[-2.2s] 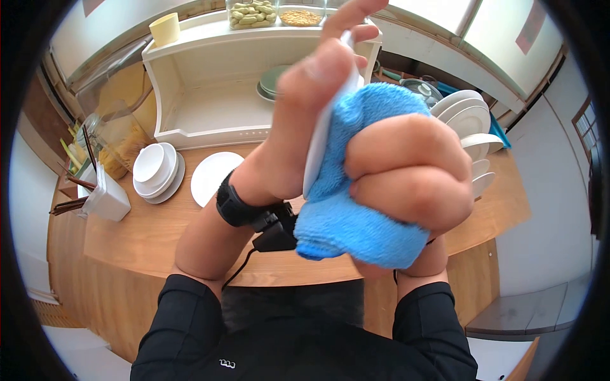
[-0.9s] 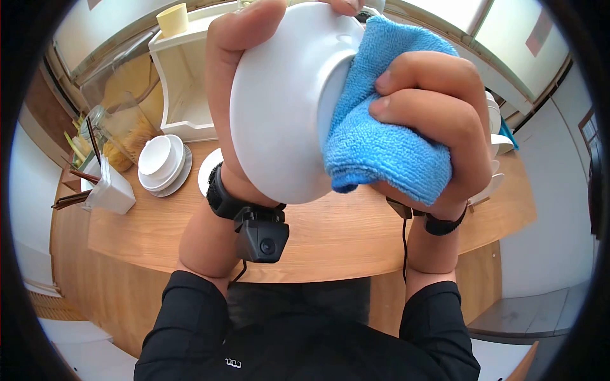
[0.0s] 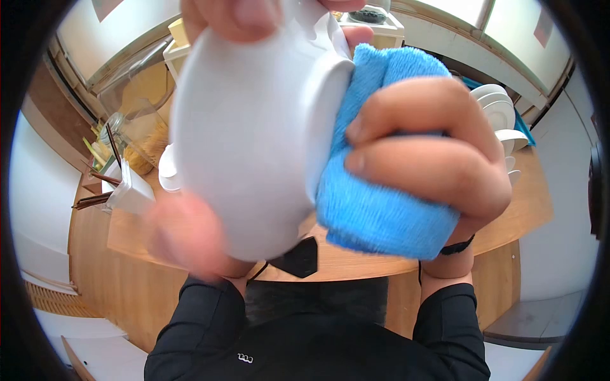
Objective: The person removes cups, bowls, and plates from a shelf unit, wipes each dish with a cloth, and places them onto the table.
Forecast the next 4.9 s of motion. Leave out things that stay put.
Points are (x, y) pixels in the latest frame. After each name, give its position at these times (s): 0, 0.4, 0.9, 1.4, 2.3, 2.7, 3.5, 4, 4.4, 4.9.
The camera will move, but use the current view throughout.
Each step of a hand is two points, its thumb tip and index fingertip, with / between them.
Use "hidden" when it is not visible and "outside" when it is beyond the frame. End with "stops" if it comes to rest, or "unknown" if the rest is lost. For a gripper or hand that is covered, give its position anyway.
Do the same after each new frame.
small white plate with silver rim: (262, 129) (275, 104) (278, 106) (276, 102) (274, 80) (254, 97) (241, 103) (268, 103) (274, 94) (336, 43)
blue microfiber cloth: (386, 162) (358, 143) (352, 119) (342, 138) (348, 119) (364, 117) (377, 145) (348, 172) (355, 178) (421, 71)
left hand: (220, 208)/(301, 9) (150, 56)/outside (201, 33)/outside (235, 15)/(321, 1) (291, 112)/(288, 26) (178, 98)/outside (124, 117)/outside (168, 103)/(287, 16) (210, 63)/(313, 9) (217, 3)/outside
right hand: (344, 204)/(367, 156) (344, 188)/(358, 116) (342, 152)/(321, 108) (330, 166)/(310, 127) (330, 153)/(324, 71) (370, 184)/(362, 69) (358, 176)/(366, 111) (332, 203)/(338, 136) (360, 221)/(336, 128) (372, 77)/(415, 28)

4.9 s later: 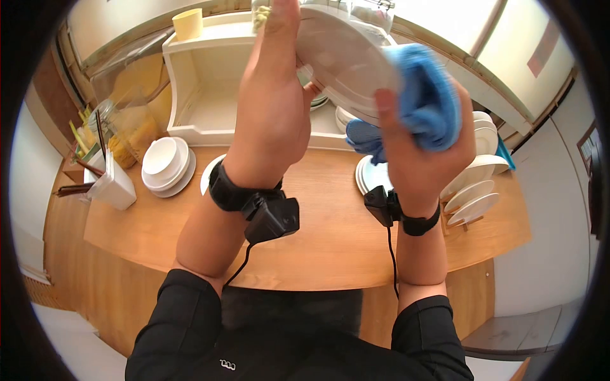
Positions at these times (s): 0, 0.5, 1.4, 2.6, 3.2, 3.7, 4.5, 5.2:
small white plate with silver rim: (345, 65) (346, 69) (237, 44) (259, 113) (320, 75) (256, 55) (211, 43) (316, 46)
blue microfiber cloth: (417, 100) (416, 98) (290, 127) (346, 130) (370, 133) (317, 146) (294, 144) (346, 93)
left hand: (240, 5)/(308, 10) (273, 30)/(350, 19) (115, 44)/outside (142, 29)/outside (196, 12)/outside (116, 79)/outside (87, 100)/outside (288, 6)/outside
right hand: (371, 100)/(418, 60) (417, 69)/(401, 57) (291, 166)/(268, 102) (305, 157)/(325, 105) (352, 137)/(355, 112) (308, 160)/(304, 112) (285, 184)/(269, 98) (349, 109)/(341, 61)

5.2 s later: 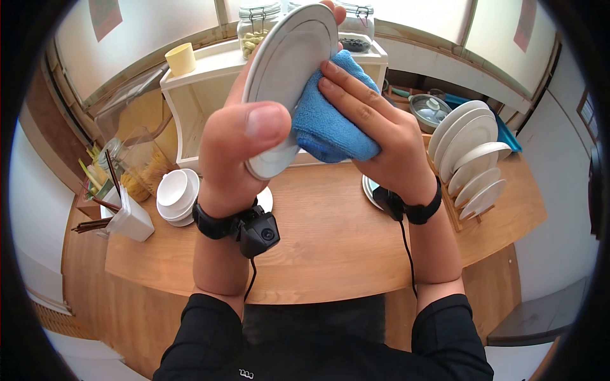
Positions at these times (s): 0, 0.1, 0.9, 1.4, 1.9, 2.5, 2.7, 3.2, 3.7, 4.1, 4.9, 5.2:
small white plate with silver rim: (288, 86) (285, 86) (352, 115) (254, 57) (347, 104) (257, 80) (279, 86) (335, 105) (316, 95) (249, 92) (269, 100) (376, 123)
blue microfiber cloth: (334, 112) (347, 111) (392, 147) (396, 115) (402, 120) (295, 164) (299, 179) (377, 117) (377, 113) (315, 172) (367, 114) (393, 182)
left hand: (251, 63)/(322, 23) (241, 67)/(315, 20) (360, 165)/(387, 62) (299, 101)/(262, 1) (364, 158)/(371, 47) (142, 79)/(247, 8) (186, 62)/(285, 9) (309, 72)/(332, 21) (329, 102)/(302, 43) (204, 62)/(265, 20) (250, 211)/(204, 19) (392, 187)/(408, 65)
right hand: (340, 126)/(322, 84) (345, 122)/(328, 81) (389, 108)/(369, 118) (415, 104)/(382, 107) (403, 113)/(368, 111) (302, 192)/(280, 142) (305, 206)/(278, 165) (349, 158)/(348, 98) (335, 153)/(336, 97) (319, 198)/(288, 154) (371, 102)/(360, 113) (379, 97)/(348, 96)

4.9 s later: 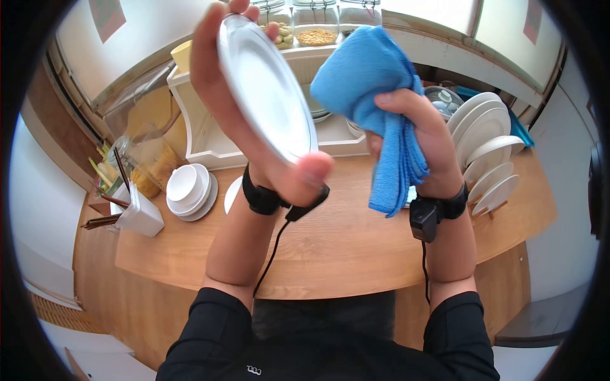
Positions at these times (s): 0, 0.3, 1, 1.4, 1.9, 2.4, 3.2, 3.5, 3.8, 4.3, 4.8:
small white plate with silver rim: (268, 90) (384, 113) (331, 84) (345, 64) (316, 90) (275, 75) (276, 84) (277, 85) (322, 97) (338, 95) (266, 99)
blue microfiber cloth: (376, 105) (404, 176) (394, 101) (327, 133) (358, 95) (327, 155) (324, 158) (366, 118) (378, 94) (400, 113) (368, 180)
left hand: (248, 207)/(199, 13) (403, 182)/(415, 49) (352, 152)/(359, 30) (282, 59)/(363, 30) (264, 57)/(313, 17) (215, 67)/(257, 28) (204, 76)/(260, 26) (194, 62)/(299, 15) (247, 52)/(337, 21) (391, 154)/(341, 8) (144, 98)/(261, 5)
right hand: (380, 92)/(370, 104) (389, 86)/(356, 86) (379, 135)/(370, 121) (341, 146)/(323, 101) (379, 116)/(358, 61) (350, 185)/(314, 110) (343, 185)/(311, 125) (363, 149)/(347, 91) (389, 115)/(368, 59) (393, 146)/(368, 110) (370, 212)/(337, 159)

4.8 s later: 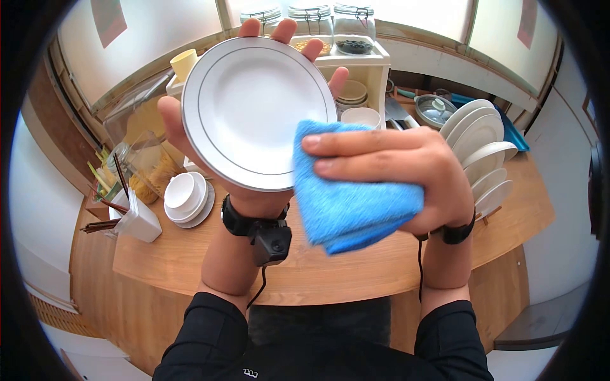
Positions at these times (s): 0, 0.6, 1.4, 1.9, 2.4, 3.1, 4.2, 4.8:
small white plate with silver rim: (258, 113) (340, 122) (241, 114) (288, 107) (337, 110) (280, 100) (310, 103) (346, 100)
blue microfiber cloth: (353, 189) (372, 113) (330, 195) (358, 141) (380, 123) (373, 149) (380, 93) (398, 94)
left hand: (145, 110)/(254, 22) (306, 75)/(334, 43) (177, 77)/(226, 23) (233, 59)/(317, 40) (312, 93)/(322, 44) (222, 73)/(285, 40) (298, 104)/(310, 79) (367, 125)/(351, 79)
right hand: (356, 219)/(323, 169) (363, 121)/(350, 84) (341, 216)/(307, 168) (362, 165)/(335, 119) (384, 107)/(358, 102) (368, 180)/(354, 114) (348, 112)/(368, 63) (383, 94)/(376, 72)

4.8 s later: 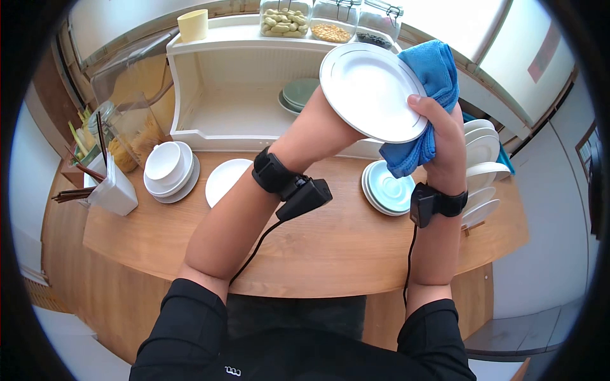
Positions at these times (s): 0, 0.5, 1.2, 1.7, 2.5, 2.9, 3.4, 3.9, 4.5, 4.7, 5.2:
small white plate with silver rim: (374, 92) (372, 89) (373, 69) (353, 77) (386, 93) (383, 119) (351, 84) (374, 117) (368, 100) (364, 87) (364, 80)
blue microfiber cloth: (427, 100) (433, 100) (383, 110) (412, 117) (427, 103) (401, 99) (397, 130) (393, 100) (376, 104) (388, 136) (392, 149)
left hand: (391, 123)/(383, 73) (390, 123)/(385, 71) (388, 124)/(381, 97) (387, 112)/(377, 74) (353, 48)/(398, 72) (381, 73)/(398, 93) (303, 47)/(359, 55) (358, 66)/(391, 88) (340, 54)/(374, 72) (330, 39)/(375, 56) (318, 27)/(370, 45)
right hand: (416, 96)/(408, 73) (430, 87)/(426, 75) (392, 127)/(389, 75) (415, 138)/(401, 96) (422, 102)/(418, 81) (397, 97)/(397, 71) (410, 150)/(392, 112) (397, 103)/(395, 72) (389, 127)/(381, 80) (401, 152)/(382, 113) (403, 161)/(382, 124)

